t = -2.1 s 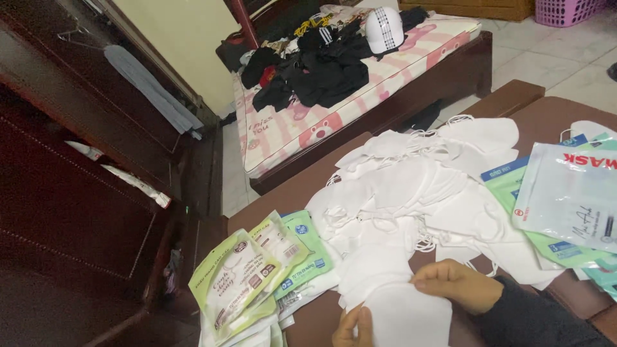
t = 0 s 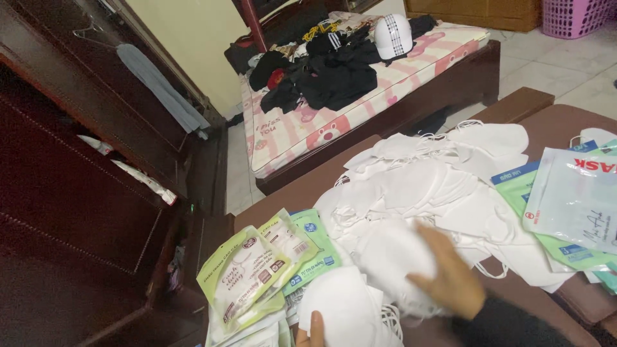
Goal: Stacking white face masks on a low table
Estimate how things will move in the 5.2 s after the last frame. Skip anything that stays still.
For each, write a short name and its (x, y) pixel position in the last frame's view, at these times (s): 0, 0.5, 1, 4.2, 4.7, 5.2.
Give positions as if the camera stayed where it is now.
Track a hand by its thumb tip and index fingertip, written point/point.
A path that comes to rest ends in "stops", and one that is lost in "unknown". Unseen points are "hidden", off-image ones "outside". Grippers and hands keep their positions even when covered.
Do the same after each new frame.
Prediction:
stack of white face masks: hidden (380, 281) (398, 262) hidden (394, 293) (401, 296)
small bunch of white masks: (397, 262) (444, 232) (453, 220) hidden hidden hidden
white face mask: hidden hidden hidden (417, 247) (397, 289) (403, 294)
right hand: (410, 276)/(417, 227) (453, 242)/(476, 196) (464, 221)/(499, 179) (439, 247)/(444, 243) (455, 236)/(475, 201) (470, 211)/(467, 209)

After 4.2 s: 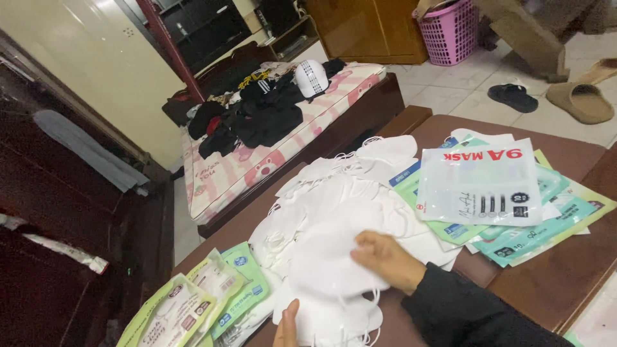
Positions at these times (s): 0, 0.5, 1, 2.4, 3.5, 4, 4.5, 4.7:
stack of white face masks: hidden (322, 311) (328, 313) (325, 314) (328, 310) (336, 316) stops
white face mask: (333, 260) (325, 306) (330, 310) hidden hidden hidden hidden hidden
white face mask: hidden hidden hidden hidden (358, 231) (328, 292) stops
right hand: (351, 256)/(355, 251) (368, 243)/(378, 208) (374, 218)/(373, 216) (372, 220)/(373, 216) (372, 219)/(372, 202) (339, 269)/(338, 260) (374, 231)/(376, 204) (374, 223)/(376, 208)

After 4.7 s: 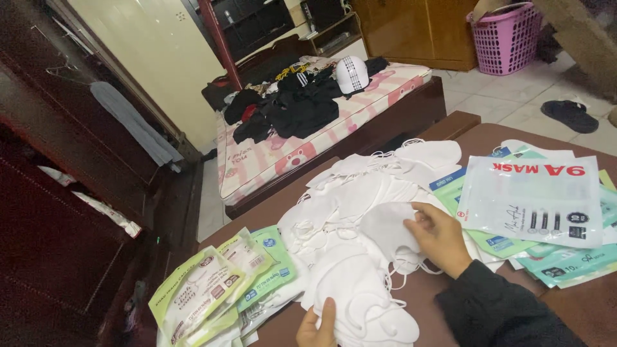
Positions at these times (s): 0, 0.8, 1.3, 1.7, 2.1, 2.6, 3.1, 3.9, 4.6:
stack of white face masks: (359, 304) (314, 298) (304, 303) (329, 300) (348, 301) (356, 304) (354, 299) (357, 312) (349, 303)
small bunch of white masks: hidden (364, 267) (349, 267) (391, 235) (387, 244) (387, 244) (387, 244) hidden hidden
white face mask: hidden hidden hidden hidden hidden (393, 225) (394, 227) (350, 288) (349, 295)
left hand: (330, 299)/(328, 297) (288, 305)/(286, 299) (273, 311)/(269, 297) (298, 302)/(297, 295) (318, 298)/(316, 292) (326, 298)/(327, 292) (325, 297)/(327, 295) (326, 298)/(323, 291) (335, 304)/(331, 294)
right hand: (408, 223)/(412, 208) (372, 269)/(380, 241) (358, 293)/(361, 239) (410, 237)/(423, 198) (417, 224)/(425, 201) (404, 235)/(414, 197) (412, 214)/(413, 208) (362, 275)/(369, 254) (406, 243)/(419, 204)

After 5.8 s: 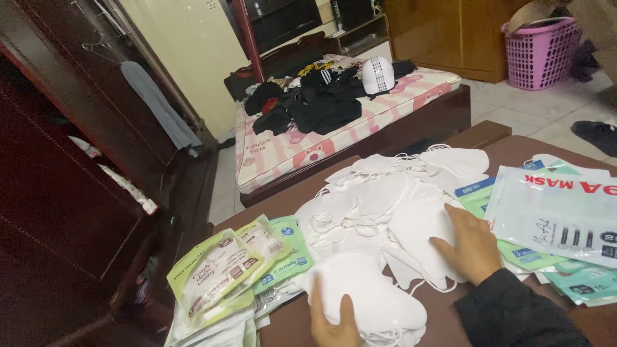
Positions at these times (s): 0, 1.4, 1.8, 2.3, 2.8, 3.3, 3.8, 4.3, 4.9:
stack of white face masks: (364, 297) (324, 291) (318, 292) (312, 292) (338, 295) (307, 296) (314, 296) (334, 295) (337, 295)
white face mask: hidden (368, 265) (368, 265) (384, 257) (359, 292) (310, 293) (317, 291) hidden hidden
small bunch of white masks: hidden hidden hidden hidden hidden (374, 290) (404, 246) (411, 244) (409, 255)
left hand: (345, 299)/(315, 278) (299, 294)/(294, 290) (295, 297)/(253, 291) (294, 298)/(290, 286) (336, 292)/(324, 286) (287, 300)/(277, 288) (293, 298)/(289, 288) (313, 296)/(311, 284) (319, 295)/(318, 284)
right hand: (432, 239)/(447, 206) (386, 277)/(387, 259) (387, 313)/(378, 252) (413, 243)/(414, 244) (382, 269)/(383, 269) (372, 324)/(373, 269) (410, 257)/(425, 210) (438, 240)/(440, 224) (428, 249)/(427, 210)

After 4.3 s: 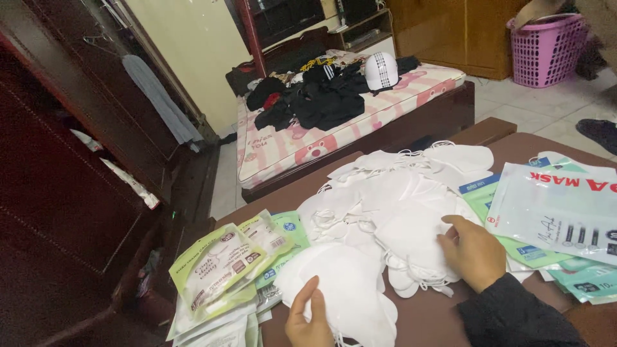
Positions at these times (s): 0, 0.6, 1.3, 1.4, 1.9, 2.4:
stack of white face masks: (337, 291) (341, 292) (345, 297) (348, 303) (363, 300) (358, 298)
white face mask: (416, 233) (416, 233) (400, 260) (377, 287) (365, 296) (360, 293)
left hand: (317, 292)/(315, 280) (323, 291)/(321, 280) (331, 284)/(327, 276) (344, 286)/(337, 279) (340, 288)/(342, 285) (336, 288)/(337, 285)
right hand: (442, 238)/(444, 222) (432, 247)/(431, 207) (416, 241)/(413, 237) (391, 263)/(392, 259) (417, 234)/(427, 203) (437, 213)/(431, 208)

